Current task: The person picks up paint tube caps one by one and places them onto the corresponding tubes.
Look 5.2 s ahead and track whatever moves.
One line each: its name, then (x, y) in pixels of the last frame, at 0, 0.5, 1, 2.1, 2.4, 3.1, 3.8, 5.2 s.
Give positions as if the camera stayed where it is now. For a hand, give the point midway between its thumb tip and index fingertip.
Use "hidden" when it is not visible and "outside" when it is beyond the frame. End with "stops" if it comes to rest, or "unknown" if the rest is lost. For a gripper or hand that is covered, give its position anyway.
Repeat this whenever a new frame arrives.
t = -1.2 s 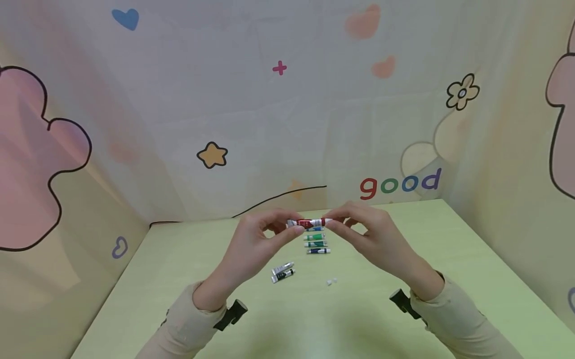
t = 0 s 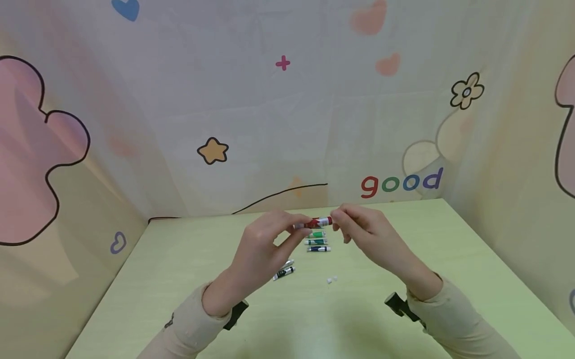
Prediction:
red paint tube: (314, 223) (308, 218) (303, 217) (317, 225) (317, 232) (316, 244) (319, 253) (320, 257)
left hand: (313, 226) (306, 220) (302, 217) (309, 226) (311, 232) (309, 240) (312, 250) (313, 252)
right hand: (332, 221) (327, 217) (321, 216) (329, 223) (329, 228) (326, 239) (330, 249) (331, 253)

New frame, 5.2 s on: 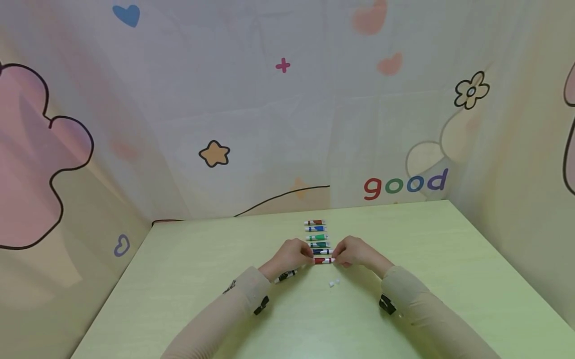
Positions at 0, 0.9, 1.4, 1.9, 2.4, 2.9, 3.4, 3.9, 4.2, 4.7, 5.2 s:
white paint tube: (284, 267) (284, 267) (284, 267) (286, 268) (287, 268) (287, 269) (287, 269) (287, 272) (283, 267) (278, 244) (273, 224)
small white cap: (337, 281) (337, 281) (337, 281) (337, 281) (337, 281) (337, 281) (337, 281) (336, 281) (337, 282) (340, 264) (351, 234)
left hand: (315, 255) (301, 251) (279, 253) (284, 261) (287, 265) (286, 266) (286, 266) (285, 271) (282, 265) (280, 243) (276, 224)
right hand: (333, 256) (339, 255) (348, 259) (351, 263) (351, 265) (344, 269) (337, 274) (334, 276) (334, 277) (339, 260) (349, 232)

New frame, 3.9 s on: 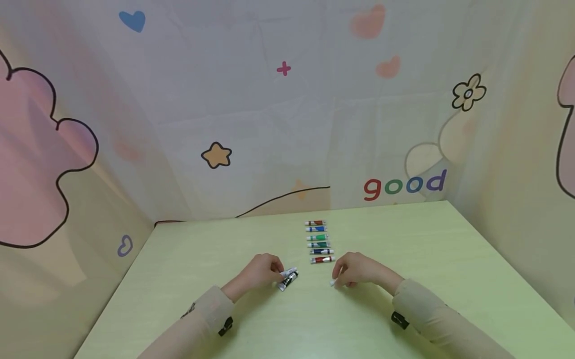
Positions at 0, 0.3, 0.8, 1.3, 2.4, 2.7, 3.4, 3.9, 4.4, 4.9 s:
white paint tube: (288, 271) (284, 266) (280, 244) (275, 223) (286, 238) (290, 245) (300, 255) stops
small white cap: (337, 280) (337, 281) (341, 264) (351, 234) (334, 235) (328, 242) (320, 252) stops
left hand: (286, 270) (283, 265) (281, 243) (277, 224) (285, 237) (289, 243) (299, 251) stops
right hand: (335, 275) (335, 276) (340, 259) (349, 231) (336, 232) (331, 240) (322, 248) stops

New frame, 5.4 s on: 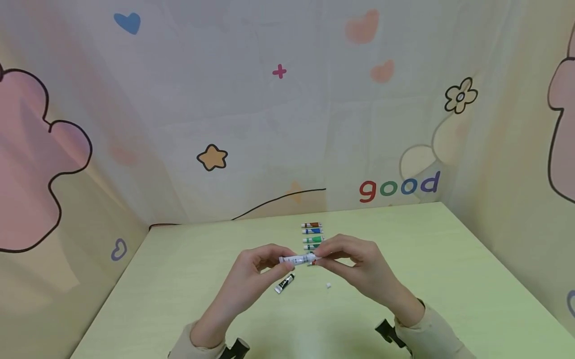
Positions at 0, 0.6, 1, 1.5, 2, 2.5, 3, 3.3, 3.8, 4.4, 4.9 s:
white paint tube: (297, 259) (298, 260) (300, 261) (301, 262) (298, 262) (303, 271) (304, 274) (301, 270) (301, 269) (306, 266) (304, 262)
small white cap: (315, 257) (316, 258) (318, 258) (319, 260) (317, 260) (323, 269) (321, 271) (320, 267) (319, 266) (320, 264) (320, 259)
left hand: (297, 256) (298, 257) (301, 259) (301, 259) (296, 259) (302, 267) (303, 271) (301, 267) (302, 267) (301, 264) (301, 259)
right hand: (318, 257) (319, 257) (319, 256) (319, 253) (320, 258) (322, 266) (323, 269) (319, 263) (318, 263) (320, 261) (319, 255)

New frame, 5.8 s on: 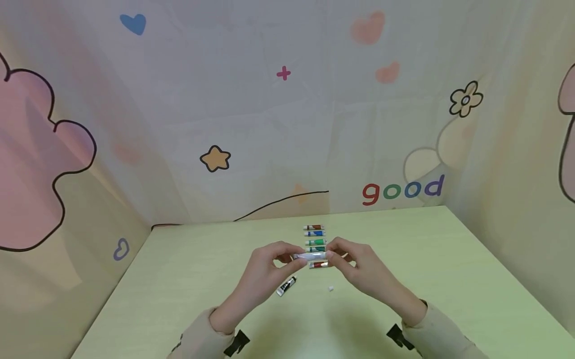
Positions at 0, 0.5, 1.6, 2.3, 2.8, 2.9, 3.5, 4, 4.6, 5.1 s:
white paint tube: (311, 256) (319, 254) (323, 271) stops
small white cap: (327, 255) (333, 253) (335, 270) stops
left hand: (309, 252) (317, 251) (317, 265) (316, 268) (317, 268) (317, 269) (317, 269) (317, 269) (310, 268) (290, 268)
right hand: (325, 252) (333, 249) (335, 267) (336, 269) (336, 268) (336, 269) (334, 268) (334, 267) (335, 266) (348, 267)

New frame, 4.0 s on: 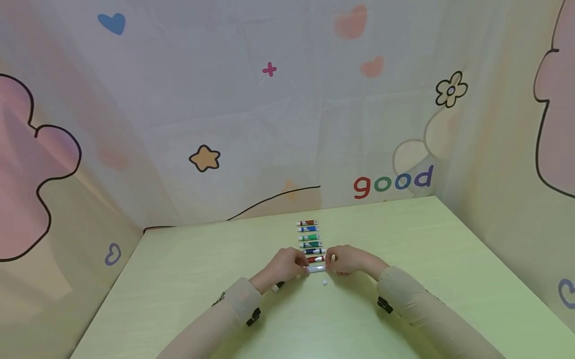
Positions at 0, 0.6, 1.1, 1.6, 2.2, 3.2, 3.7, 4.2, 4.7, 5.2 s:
black paint tube: (279, 285) (279, 285) (279, 285) (279, 285) (279, 285) (287, 281) (290, 279) (293, 277) (292, 278) (286, 254)
small white cap: (324, 282) (324, 282) (324, 282) (324, 282) (324, 282) (324, 282) (323, 283) (322, 284) (334, 279) (339, 249)
left hand: (310, 264) (304, 264) (284, 265) (267, 276) (274, 278) (286, 279) (287, 278) (290, 277) (287, 276) (282, 250)
right hand: (327, 262) (328, 261) (342, 262) (368, 264) (355, 270) (325, 276) (322, 278) (322, 279) (334, 274) (337, 245)

